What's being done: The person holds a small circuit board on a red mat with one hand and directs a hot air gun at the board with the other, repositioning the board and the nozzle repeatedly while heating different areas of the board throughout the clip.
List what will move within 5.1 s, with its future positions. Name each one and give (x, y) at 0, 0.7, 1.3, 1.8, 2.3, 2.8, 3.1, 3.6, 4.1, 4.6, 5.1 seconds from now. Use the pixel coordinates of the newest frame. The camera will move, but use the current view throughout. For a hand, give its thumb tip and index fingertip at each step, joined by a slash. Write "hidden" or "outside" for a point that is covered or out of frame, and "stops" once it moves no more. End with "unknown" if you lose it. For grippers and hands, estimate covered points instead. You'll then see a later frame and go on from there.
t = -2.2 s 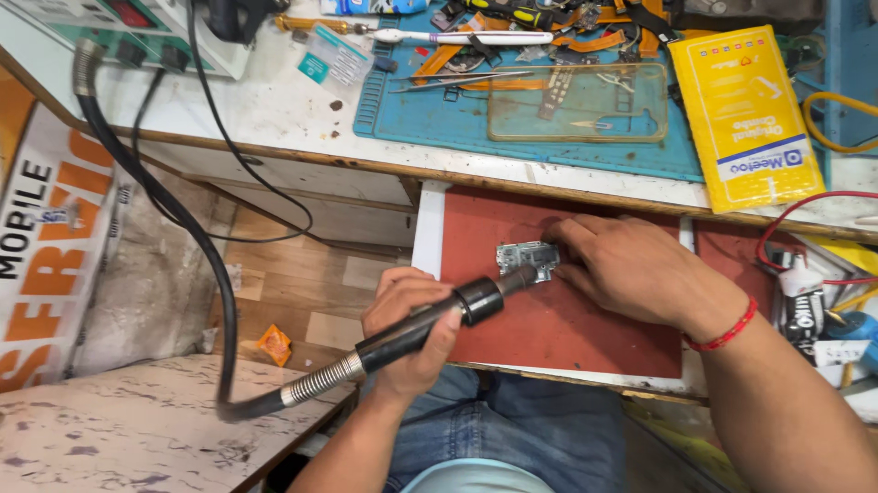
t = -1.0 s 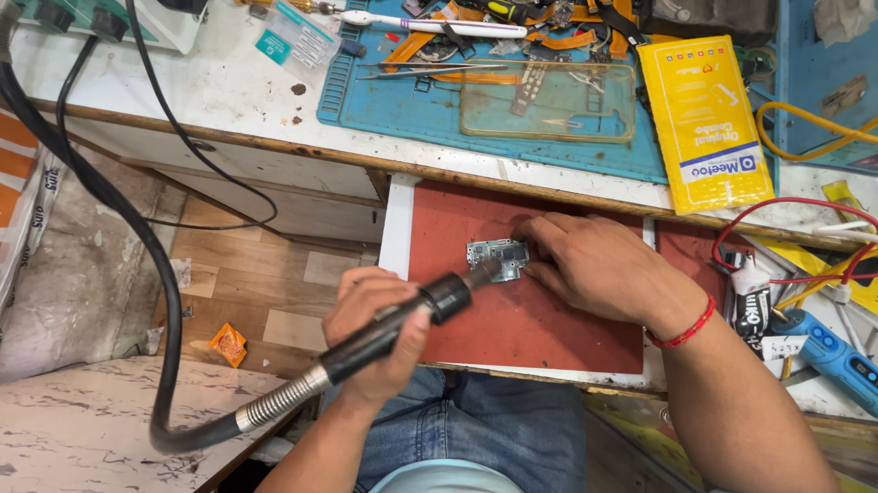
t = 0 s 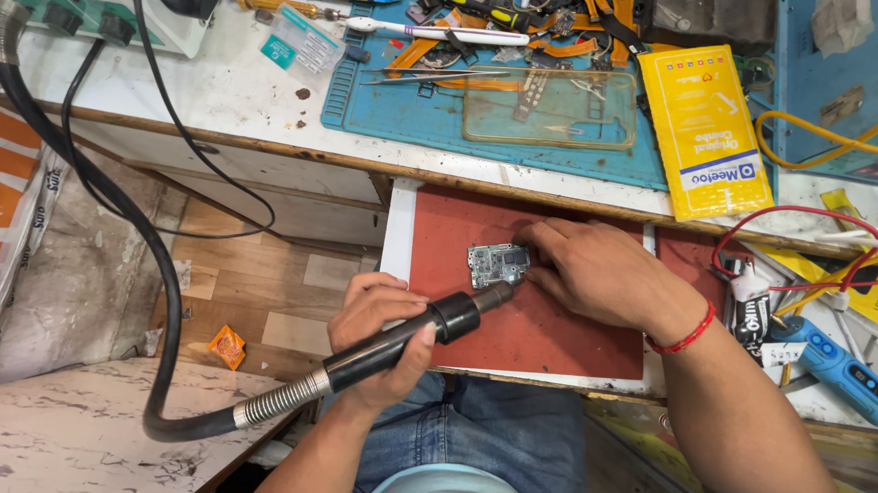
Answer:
black hot air gun: (394, 342) (380, 330) (397, 346) (389, 344) (384, 335) (375, 329) (386, 338) (380, 336) (377, 335) (383, 326) (376, 335)
left hand: (427, 319)/(417, 309) (422, 307)/(409, 295) (429, 323)/(418, 309) (426, 319)/(412, 307) (422, 313)/(409, 301) (416, 308)/(406, 294) (422, 314)/(411, 302) (416, 310)/(405, 301) (412, 309)/(402, 298) (422, 306)/(409, 292) (412, 308)/(402, 296)

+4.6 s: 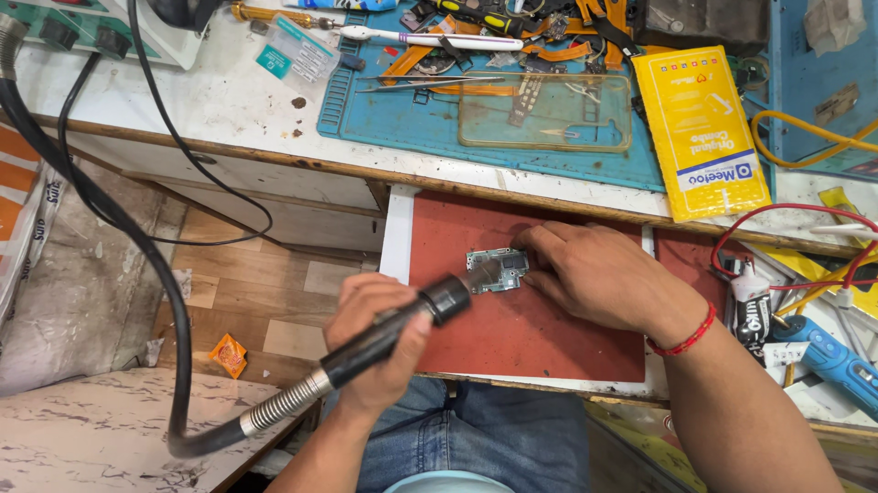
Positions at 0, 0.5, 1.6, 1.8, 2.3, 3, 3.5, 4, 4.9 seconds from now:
left hand: (423, 314)/(410, 300) (413, 317)/(402, 305) (427, 334)/(416, 319) (417, 318)/(405, 304) (425, 321)/(412, 309) (433, 328)/(417, 313) (422, 320)/(409, 306) (420, 318)/(407, 304) (426, 325)/(410, 311)

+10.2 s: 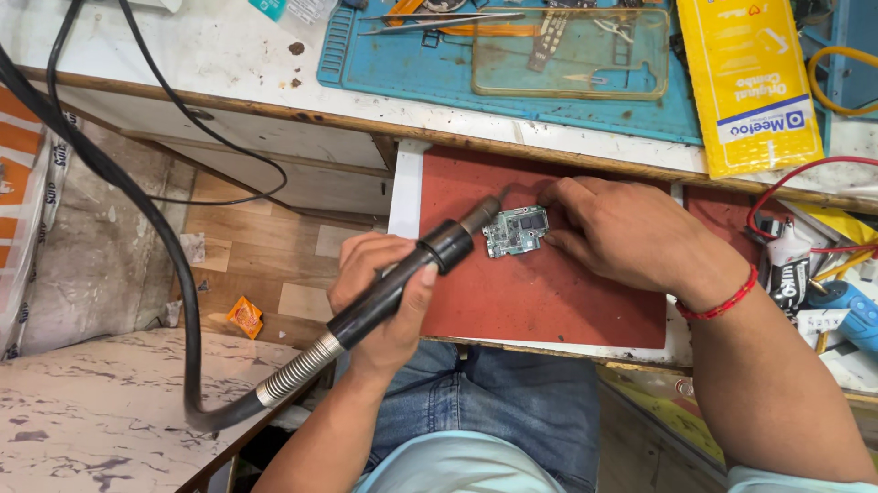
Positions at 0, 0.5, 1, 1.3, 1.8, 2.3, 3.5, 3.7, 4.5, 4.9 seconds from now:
black hot air gun: (391, 289) (387, 296) (391, 304) (392, 306) (404, 319) (404, 320) (414, 314) (419, 311) (401, 315) (398, 312)
small circuit board: (516, 230) (508, 235) (510, 237) (517, 234) (520, 230) (521, 230) (521, 229) (522, 228) (539, 227) (538, 229)
left hand: (441, 275)/(416, 260) (433, 276)/(414, 267) (438, 283)/(421, 270) (439, 288)/(425, 275) (444, 299)/(432, 286) (448, 301)/(433, 287) (460, 294)/(437, 276) (463, 293)/(438, 273) (440, 290)/(426, 275) (438, 288)/(424, 275)
right hand: (553, 239)/(546, 200) (545, 245)/(542, 208) (545, 247)/(537, 209) (553, 245)/(541, 205) (555, 240)/(547, 203) (556, 240)/(543, 201) (554, 241)/(545, 200) (555, 243)/(543, 198) (566, 252)/(549, 193) (557, 254)/(543, 200)

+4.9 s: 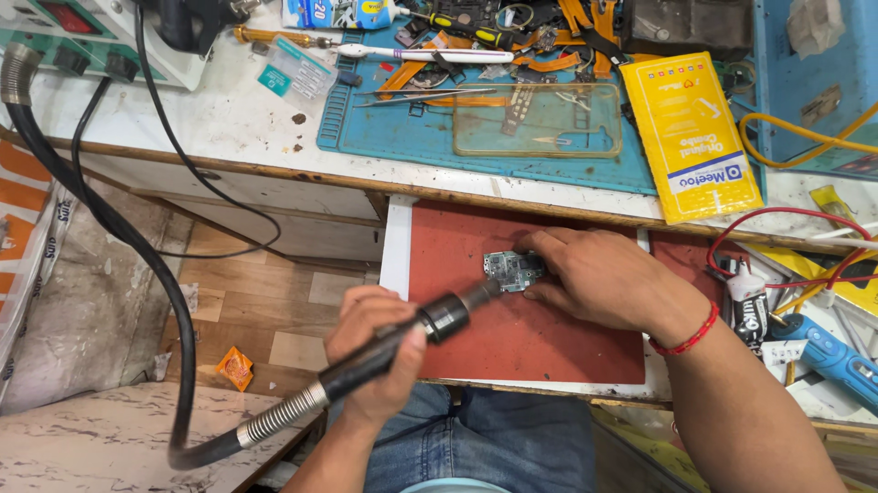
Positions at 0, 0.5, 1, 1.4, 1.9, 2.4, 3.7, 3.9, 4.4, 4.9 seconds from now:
black hot air gun: (383, 351) (380, 353) (375, 335) (388, 358) (387, 358) (388, 346) (387, 342) (392, 351) (401, 356) (396, 359)
small circuit board: (513, 270) (515, 272) (517, 272) (513, 271) (512, 269) (497, 281) (497, 276) stops
left hand: (420, 326)/(407, 315) (418, 328)/(405, 316) (414, 314)/(400, 303) (424, 331)/(409, 320) (422, 330)/(409, 321) (435, 331)/(419, 317) (429, 326)/(411, 308) (433, 329)/(414, 314) (441, 336)/(422, 318) (436, 337)/(418, 321)
right hand: (531, 293)/(516, 243) (534, 293)/(519, 247) (534, 295)/(520, 247) (530, 293)/(517, 246) (544, 281)/(526, 237) (532, 284)/(540, 258) (530, 285)/(520, 249) stops

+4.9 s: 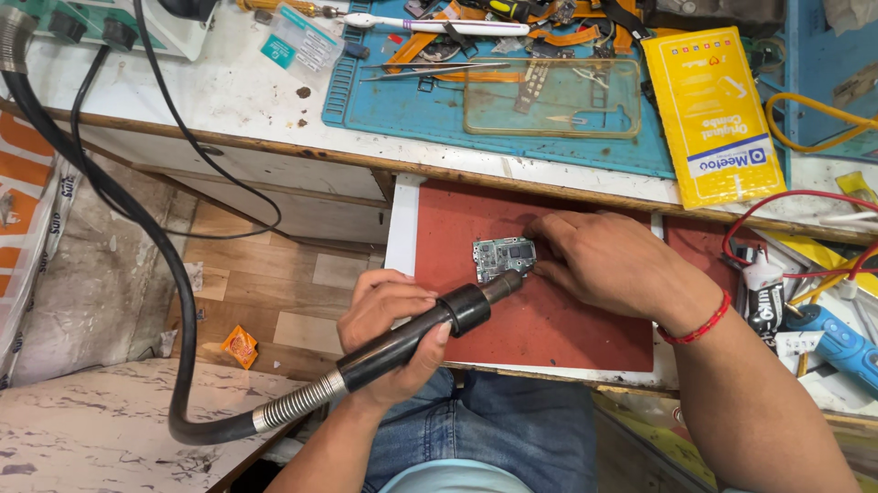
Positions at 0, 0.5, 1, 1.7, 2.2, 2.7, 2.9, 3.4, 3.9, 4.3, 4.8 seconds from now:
black hot air gun: (402, 341) (399, 338) (409, 336) (391, 331) (382, 319) (381, 321) (380, 340) (373, 342) (389, 345) stops
left hand: (443, 320)/(425, 303) (437, 313)/(421, 300) (451, 318)/(432, 299) (430, 310)/(414, 298) (425, 300)/(409, 286) (425, 303)/(410, 291) (420, 317)/(409, 305) (412, 313)/(402, 305) (422, 317)/(409, 308) stops

